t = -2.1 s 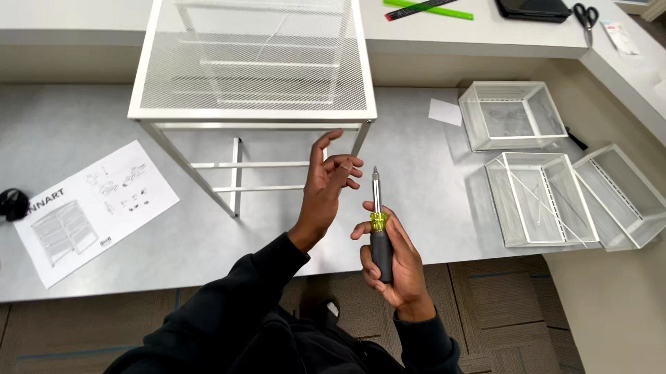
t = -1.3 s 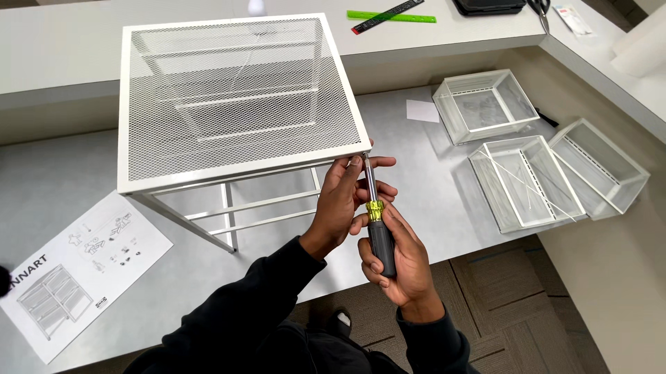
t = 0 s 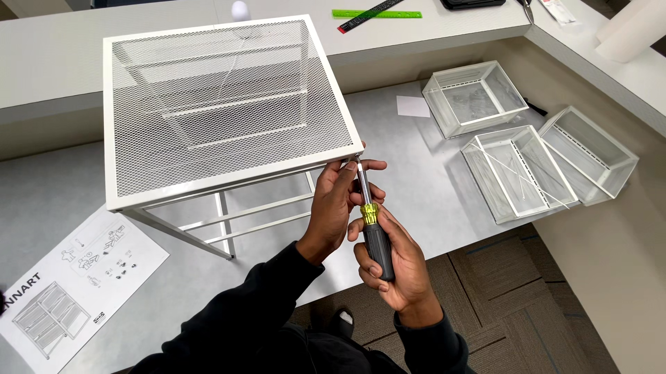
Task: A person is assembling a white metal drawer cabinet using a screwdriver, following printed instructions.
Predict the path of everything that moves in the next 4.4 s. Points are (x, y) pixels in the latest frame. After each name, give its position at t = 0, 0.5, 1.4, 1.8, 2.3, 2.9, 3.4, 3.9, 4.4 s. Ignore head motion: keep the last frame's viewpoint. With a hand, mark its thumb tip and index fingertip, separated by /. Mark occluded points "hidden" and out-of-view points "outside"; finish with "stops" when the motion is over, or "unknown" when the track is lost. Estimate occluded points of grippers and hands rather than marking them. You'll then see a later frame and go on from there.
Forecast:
screwdriver with black and yellow-green handle: (370, 218) (374, 217) (378, 213) (380, 213) (379, 207) (379, 212) (384, 211) stops
left hand: (353, 162)/(364, 154) (351, 165)/(364, 155) (359, 168)/(359, 158) (360, 172)/(359, 159) (375, 185)/(358, 153) (377, 183)/(356, 155) (382, 185)/(361, 153) (383, 188)/(359, 151) (388, 195)/(360, 150)
right hand: (382, 213)/(355, 197) (382, 212)/(356, 196) (374, 216)/(372, 202) (379, 219)/(376, 202) (380, 230)/(381, 209) (412, 237)/(377, 240) (430, 244)/(397, 213) (406, 243)/(406, 217) (389, 248)/(414, 214)

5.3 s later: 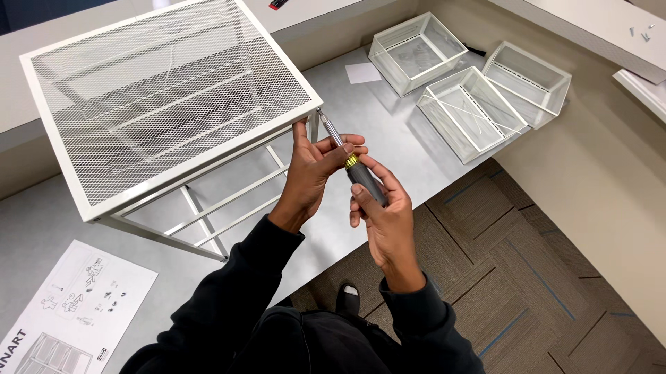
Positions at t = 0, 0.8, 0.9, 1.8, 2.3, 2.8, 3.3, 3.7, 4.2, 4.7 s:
right hand: (355, 184)/(360, 161) (375, 170)/(375, 149) (374, 169)/(381, 147) (385, 167)/(388, 143) (359, 175)/(394, 143) (362, 175)/(396, 142) (386, 168)/(399, 140) (369, 168)/(403, 139) (376, 169)/(359, 161) (393, 167)/(357, 163)

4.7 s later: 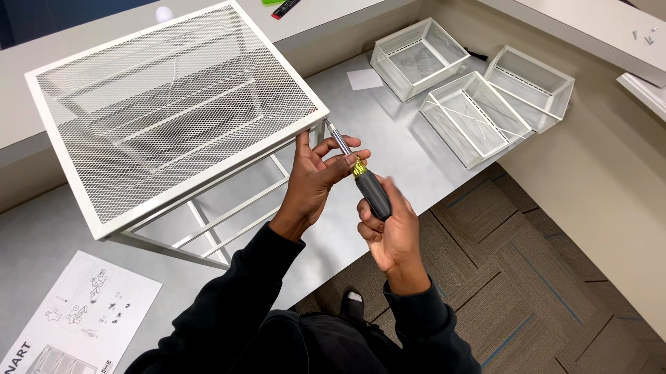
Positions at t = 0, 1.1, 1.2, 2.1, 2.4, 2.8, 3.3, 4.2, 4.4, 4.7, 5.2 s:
screwdriver with black and yellow-green handle: (359, 168) (364, 164) (363, 161) (364, 164) (364, 162) (364, 160) (363, 162) (364, 162) (371, 157) stops
left hand: (354, 158)/(321, 120) (317, 119)/(325, 125) (313, 117)/(327, 123) (314, 116)/(334, 122) (315, 114)/(336, 116) (320, 111)/(333, 111) (324, 109)/(335, 107) (330, 108)/(338, 105) stops
right hand: (401, 178)/(364, 174) (416, 177)/(380, 165) (395, 180)/(378, 167) (369, 190)/(377, 170) (399, 179)/(376, 170) (398, 180)/(379, 168) (391, 182)/(380, 168) (401, 176)/(377, 159) (383, 180)/(390, 155) (387, 176)/(375, 163) (372, 182)/(386, 155)

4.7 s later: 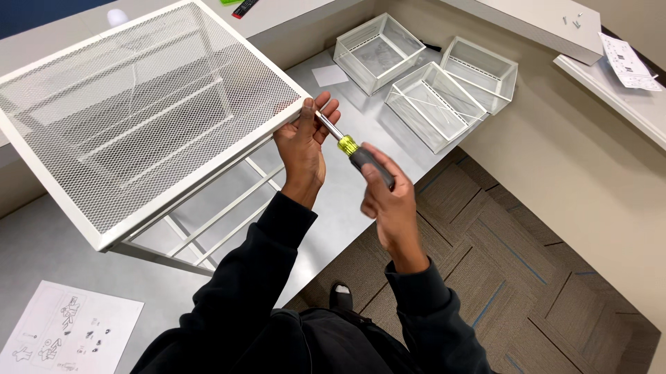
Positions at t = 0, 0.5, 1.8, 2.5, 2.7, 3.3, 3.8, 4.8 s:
screwdriver with black and yellow-green handle: (350, 146) (353, 147) (350, 148) (346, 154) (352, 150) (352, 154) (357, 158) (260, 281)
white metal cabinet frame with mesh top: (155, 132) (157, 132) (156, 132) (158, 133) (159, 132) (159, 135) (160, 138) (185, 133)
left hand: (310, 100)/(316, 97) (311, 100)/(316, 96) (310, 101)/(315, 97) (313, 102)/(315, 98) (315, 103)/(317, 99) (314, 105)/(318, 99) (309, 115)/(314, 107) (160, 341)/(169, 336)
right hand: (374, 161)/(359, 152) (360, 169)/(369, 143) (359, 166)/(369, 143) (375, 161)/(357, 152) (351, 168)/(368, 146) (373, 167)/(365, 152) (381, 173)/(370, 157) (279, 270)/(265, 268)

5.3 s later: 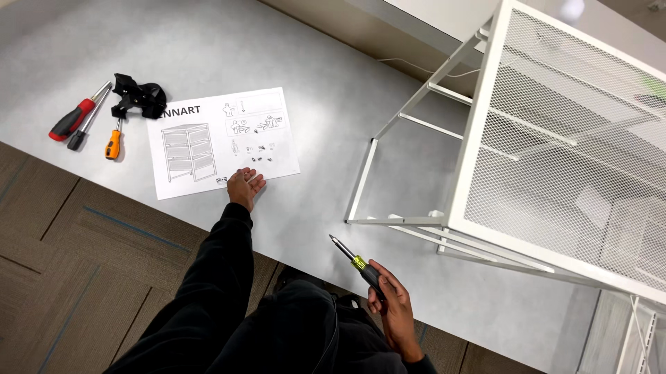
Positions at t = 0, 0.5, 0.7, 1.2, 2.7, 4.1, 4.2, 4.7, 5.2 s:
screwdriver with black and yellow-green handle: (360, 265) (375, 272) (386, 291) (450, 346) outside outside outside outside outside
white metal cabinet frame with mesh top: (541, 161) (541, 161) (541, 161) (541, 161) (581, 222) (646, 223) (645, 229) outside outside
left hand: (239, 171)/(250, 170) (281, 196)/(286, 193) (325, 221)/(332, 228) (477, 259)/(471, 241) (552, 255)/(574, 234) outside/(658, 117) outside/(652, 119) outside (517, 157)/(517, 150)
right hand: (379, 278)/(370, 260) (394, 290)/(383, 269) (406, 310)/(394, 290) (465, 373)/(448, 341) outside outside outside outside (656, 325)/(643, 338)

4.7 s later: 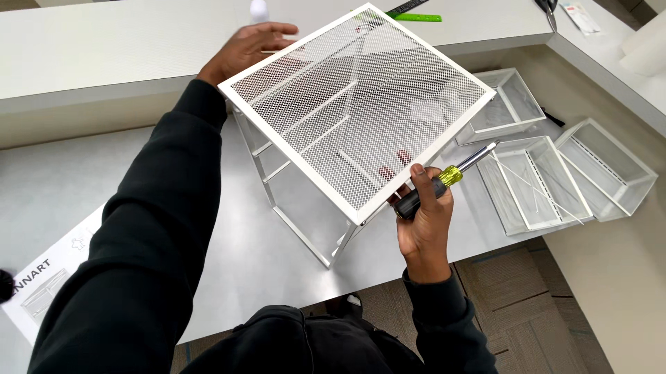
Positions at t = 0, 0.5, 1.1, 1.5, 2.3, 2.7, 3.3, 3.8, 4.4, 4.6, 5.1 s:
screwdriver with black and yellow-green handle: (447, 179) (393, 187) (340, 199) (309, 220) (204, 269) (198, 270) (183, 266) (176, 267) (158, 266) (159, 266) (142, 270)
white metal cabinet frame with mesh top: (349, 127) (331, 128) (314, 120) (302, 124) (285, 128) (285, 128) (285, 128) (286, 129) (286, 127) (283, 127) (279, 129)
left hand: (286, 45)/(303, 41) (191, 139)/(189, 135) (228, 209)/(224, 184) (241, 216)/(222, 188) (148, 268)/(150, 251) (151, 317)/(165, 289) (225, 316)/(169, 307) (192, 311)/(161, 310) (145, 312)/(139, 300) (170, 309)/(141, 315) (160, 306)/(116, 313)
right hand: (414, 170)/(428, 184) (360, 177)/(371, 190) (322, 195)/(323, 204) (310, 216)/(288, 235) (198, 265)/(193, 296) (194, 264)/(189, 296) (170, 263)/(178, 292) (210, 179)/(192, 194) (198, 172)/(173, 185) (199, 171)/(171, 187) (185, 166)/(153, 184)

